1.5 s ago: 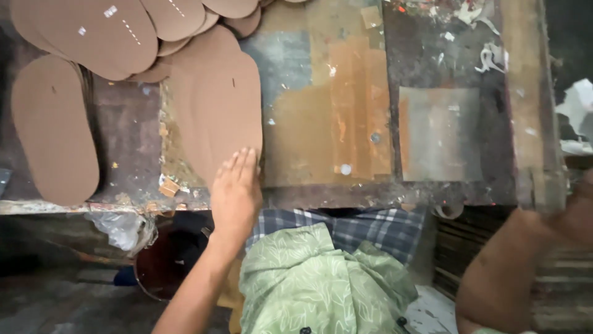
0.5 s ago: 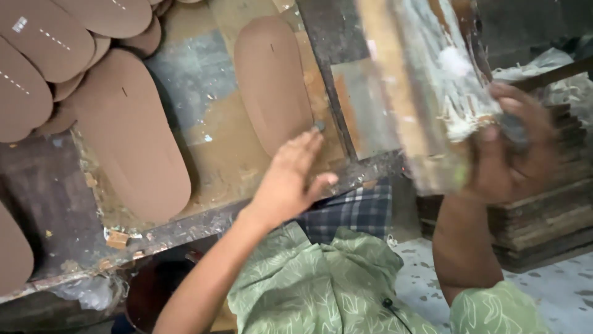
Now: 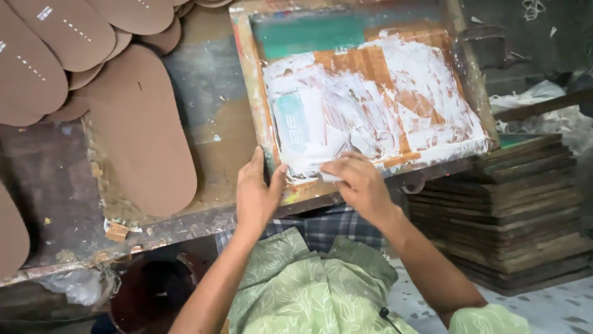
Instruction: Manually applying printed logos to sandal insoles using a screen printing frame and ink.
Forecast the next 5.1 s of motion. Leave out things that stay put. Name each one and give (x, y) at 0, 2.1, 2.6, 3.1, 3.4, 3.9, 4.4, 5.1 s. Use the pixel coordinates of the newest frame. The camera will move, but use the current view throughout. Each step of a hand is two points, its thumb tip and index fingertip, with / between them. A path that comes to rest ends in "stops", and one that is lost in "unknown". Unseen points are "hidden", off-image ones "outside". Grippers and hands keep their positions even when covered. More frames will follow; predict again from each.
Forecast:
wooden screen printing frame: (363, 97) hidden (457, 97) (419, 82) (368, 94) (368, 91) (414, 83) (492, 63)
small ink-covered squeegee: (332, 173) hidden (522, 122) (450, 129) (331, 161) (307, 173) (451, 124) (540, 98)
brown sandal insole: (145, 130) (153, 135) (293, 76) (291, 92) (291, 92) (291, 92) (291, 92) hidden
left hand: (284, 168)/(256, 149) (218, 191)/(195, 167) (345, 145)/(326, 105) (325, 175)/(319, 124) (286, 163)/(264, 146) (284, 168)/(264, 146) (271, 109)/(261, 98) unknown

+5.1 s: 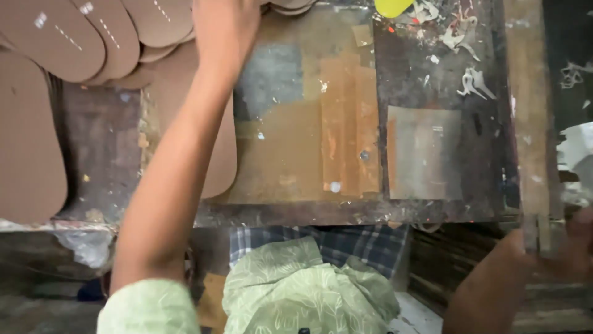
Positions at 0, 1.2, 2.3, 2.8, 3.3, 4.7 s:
wooden screen printing frame: (536, 116) (508, 150) (520, 146) (509, 143) (408, 128) (454, 130)
small ink-covered squeegee: (579, 158) (579, 177) (580, 181) (560, 175) (356, 179) (474, 176)
brown sandal insole: (211, 130) (337, 133) (339, 119) (356, 125) hidden (211, 9)
right hand: outside (579, 206)/outside (587, 204)/outside (555, 204)/(570, 189) (352, 186)/(354, 165) (480, 202)/(488, 187)

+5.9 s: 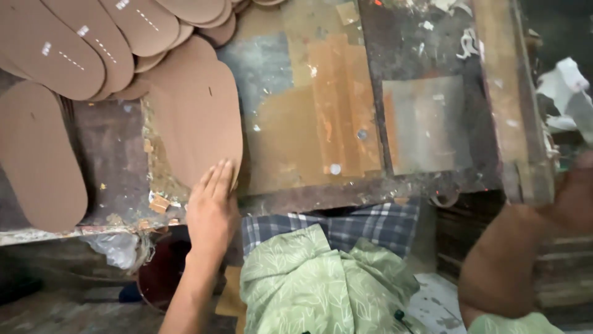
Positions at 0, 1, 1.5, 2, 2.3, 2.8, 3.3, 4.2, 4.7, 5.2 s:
wooden screen printing frame: hidden (458, 96) (403, 101) (398, 90) (438, 91) (499, 87) (501, 91) (502, 100) (502, 117) (422, 94)
small ink-covered squeegee: hidden (486, 145) (340, 129) (339, 177) (454, 136) (570, 132) (555, 96) (574, 123) (583, 136) (397, 155)
brown sandal insole: (209, 125) (323, 97) (323, 97) (323, 97) (323, 97) (299, 79) (151, 14) stops
brown sandal insole: hidden (187, 119) (187, 119) (187, 119) (187, 119) (187, 119) (189, 118) (287, 104) (334, 92) (320, 92)
left hand: (232, 190)/(231, 164) (351, 178)/(344, 130) (313, 169)/(297, 148) (310, 170)/(298, 146) (303, 114)/(292, 96) (263, 70)/(256, 81) (248, 178)/(213, 148) (320, 173)/(315, 145) (383, 178)/(364, 134) (338, 158)/(324, 124)

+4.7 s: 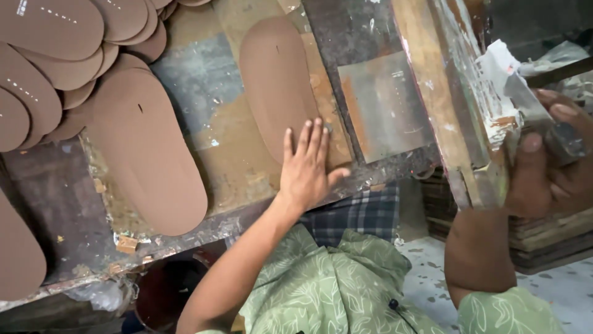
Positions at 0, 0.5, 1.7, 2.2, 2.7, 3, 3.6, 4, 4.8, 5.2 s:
wooden screen printing frame: (449, 93) (363, 82) (374, 81) (408, 72) (441, 62) (431, 71) (445, 81) (443, 85) (448, 80) (444, 82)
small ink-covered squeegee: (530, 104) (351, 148) (398, 127) (443, 97) (494, 65) (493, 76) (520, 96) stops
brown sandal insole: (280, 88) (241, 104) (241, 104) (193, 80) (28, 70) stops
brown sandal insole: (150, 150) (150, 150) (150, 150) (150, 150) (144, 151) (129, 148) (274, 69) (283, 107) (277, 83) (281, 86)
left hand: (347, 169)/(322, 126) (286, 164)/(269, 128) (252, 123)/(243, 103) (142, 73)/(146, 86) (208, 200)/(180, 180) (175, 185)/(173, 173) (337, 133)/(313, 91) (348, 183)/(324, 137) (343, 155)/(320, 108) (347, 165)/(326, 117)
right hand: (539, 135)/(565, 111) (365, 164)/(348, 148) (408, 152)/(407, 144) unknown

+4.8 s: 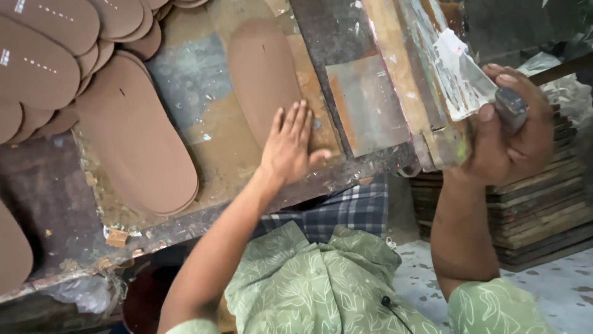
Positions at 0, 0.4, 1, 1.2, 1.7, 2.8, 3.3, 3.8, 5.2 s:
wooden screen printing frame: (419, 74) (416, 77) (355, 72) (342, 83) (340, 85) (375, 70) (403, 62) (430, 54) (346, 74)
small ink-covered squeegee: (480, 82) (482, 83) (351, 130) (299, 77) (310, 155) (426, 104) (453, 79) (479, 55) (314, 161)
brown sandal insole: (266, 85) (269, 88) (242, 91) (242, 91) (242, 91) (242, 91) (73, 94) (19, 118) (19, 118)
brown sandal insole: (137, 134) (137, 134) (137, 134) (137, 134) (137, 134) (137, 134) (137, 134) (125, 121) hidden
left hand: (330, 153)/(308, 109) (335, 163)/(314, 117) (269, 159)/(261, 126) (261, 157)/(245, 145) (274, 165)/(247, 149) (238, 103)/(228, 99) (9, 87)/(6, 84) (170, 161)/(164, 150) (266, 151)/(248, 138)
right hand: (492, 104)/(508, 81) (492, 106)/(510, 83) (362, 134)/(351, 114) (304, 90)/(291, 73) (320, 164)/(304, 153) (441, 132)/(447, 115) unknown

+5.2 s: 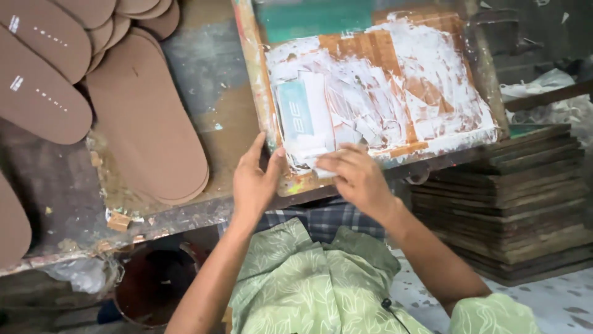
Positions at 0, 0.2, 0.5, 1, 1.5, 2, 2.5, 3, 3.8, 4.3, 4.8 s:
wooden screen printing frame: (369, 82) (372, 90) (367, 84) (398, 81) (446, 69) (490, 61) (465, 85) (435, 86) (477, 113) (413, 97) (368, 95)
small ink-covered squeegee: (328, 167) (302, 106) (301, 152) (415, 130) (520, 110) (528, 74) (522, 90) (494, 85) (548, 125) (436, 149) (327, 179)
brown sandal insole: (148, 117) (148, 117) (148, 117) (148, 117) (148, 117) (148, 117) (138, 140) (128, 162) (292, 87) (297, 100) hidden
left hand: (280, 153)/(261, 137) (284, 164)/(265, 142) (283, 163)/(265, 139) (277, 123)/(272, 98) (261, 90)/(259, 89) (185, 102)/(127, 51) (209, 180)/(178, 152) (189, 203)/(171, 187) (357, 159)/(332, 115) (323, 180)/(312, 131) (290, 167)/(263, 149)
right hand: (336, 176)/(321, 163) (316, 124)/(303, 114) (313, 167)/(299, 154) (433, 153)/(433, 133) (529, 140)/(543, 119) (521, 123)/(527, 106) (536, 135)/(542, 114) (508, 143)/(496, 157) (557, 154)/(584, 134) (434, 160)/(435, 139) (337, 187)/(321, 174)

